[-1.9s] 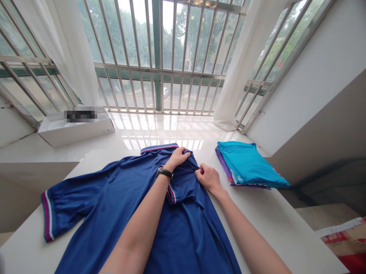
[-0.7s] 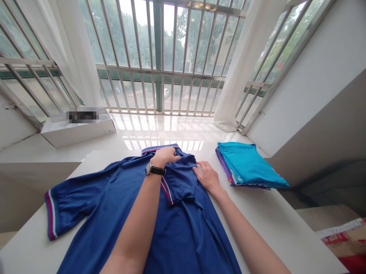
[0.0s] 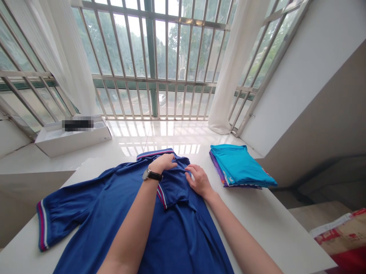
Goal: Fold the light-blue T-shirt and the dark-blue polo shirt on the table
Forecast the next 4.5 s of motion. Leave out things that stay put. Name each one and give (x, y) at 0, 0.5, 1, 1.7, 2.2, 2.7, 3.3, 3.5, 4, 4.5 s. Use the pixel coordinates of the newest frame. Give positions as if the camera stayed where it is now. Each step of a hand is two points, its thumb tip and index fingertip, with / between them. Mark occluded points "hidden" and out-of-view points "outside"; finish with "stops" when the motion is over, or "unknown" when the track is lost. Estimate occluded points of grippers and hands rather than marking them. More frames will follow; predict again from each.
dark-blue polo shirt: (153, 217) (149, 223) (153, 228) (153, 228) (153, 225) (153, 226) (152, 229) (153, 230) (155, 229) (155, 230)
left hand: (177, 164)/(175, 161) (161, 189)/(163, 175) (158, 194)/(168, 178) (167, 204)/(174, 201) (168, 209)/(173, 209) (174, 223)/(178, 221) (180, 225)/(181, 224) (175, 224)/(182, 222) (162, 192)/(165, 186) (153, 186)/(163, 181)
right hand: (187, 174)/(184, 169) (179, 188)/(180, 172) (190, 176)/(189, 168) (196, 162)/(194, 161) stops

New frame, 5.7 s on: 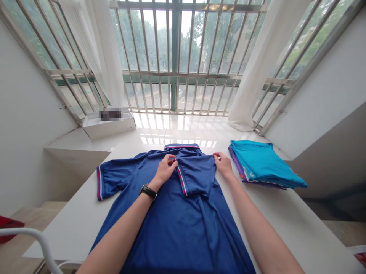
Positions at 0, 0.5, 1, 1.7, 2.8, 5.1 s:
dark-blue polo shirt: (174, 207) (173, 207) (174, 208) (172, 208) (167, 213) (170, 211)
left hand: (178, 163)/(176, 159) (182, 172)/(185, 173) (182, 172)/(185, 169) (183, 173)/(185, 169) (188, 180)/(192, 172) (211, 177)/(207, 180)
right hand: (215, 156)/(212, 155) (214, 156)/(212, 155) (217, 156)/(214, 154) (216, 157)/(216, 155) (223, 226)/(223, 224) unknown

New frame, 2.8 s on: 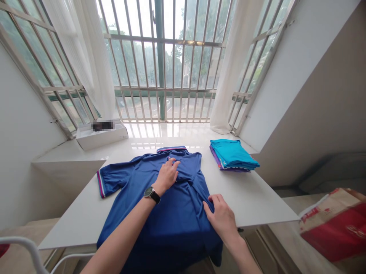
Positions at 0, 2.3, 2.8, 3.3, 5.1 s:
dark-blue polo shirt: (163, 199) (165, 200) (169, 206) (165, 202) (163, 200)
left hand: (178, 172)/(181, 166) (196, 169)/(194, 172) (194, 158)/(194, 160) (183, 154)/(189, 156) (180, 156)/(184, 152)

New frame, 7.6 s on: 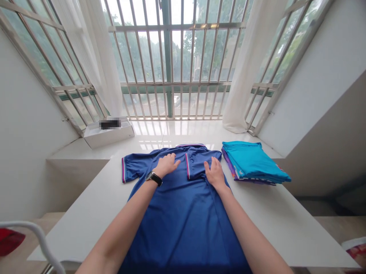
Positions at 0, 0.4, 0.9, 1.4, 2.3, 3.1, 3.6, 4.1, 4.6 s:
dark-blue polo shirt: (182, 204) (178, 197) (179, 196) (178, 197) (179, 204) (179, 204) (183, 206) (182, 204) (186, 198)
left hand: (181, 162)/(177, 158) (191, 155)/(190, 152) (183, 155)/(184, 154) (183, 154)/(184, 151) (134, 166)/(126, 161) (136, 163)/(136, 159) (180, 164)/(182, 148) (185, 162)/(188, 158) (194, 150)/(193, 151)

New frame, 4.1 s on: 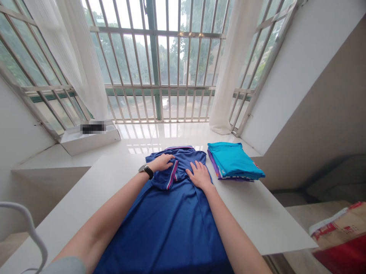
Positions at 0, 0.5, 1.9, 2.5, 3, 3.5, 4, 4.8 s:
dark-blue polo shirt: (169, 207) (173, 200) (174, 202) (171, 200) (171, 199) (172, 198) (175, 199) (175, 199)
left hand: (172, 164)/(176, 160) (181, 152)/(180, 153) (155, 156)/(156, 151) (149, 158)/(153, 160) (149, 156)/(155, 154) (147, 154)/(153, 154) (146, 163)/(154, 158) (151, 150)/(149, 156)
right hand: (187, 169)/(191, 163) (187, 169)/(191, 162) (189, 170)/(192, 164) (172, 164)/(172, 163) (171, 161)/(171, 163) (175, 155)/(177, 153) (177, 158)/(179, 157) (181, 161)/(181, 160)

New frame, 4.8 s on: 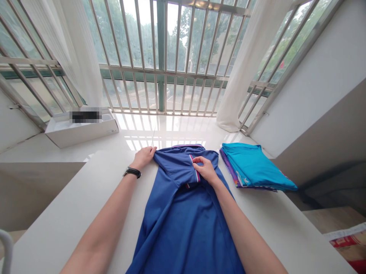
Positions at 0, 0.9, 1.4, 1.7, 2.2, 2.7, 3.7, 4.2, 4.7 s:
left hand: (156, 147)/(153, 155) (185, 190)/(180, 182) (177, 189)/(179, 186) (188, 189)/(182, 185) (181, 189)/(180, 185) (184, 189)/(182, 184) (191, 184)/(182, 183) (193, 180)/(183, 183) (190, 182)/(183, 182)

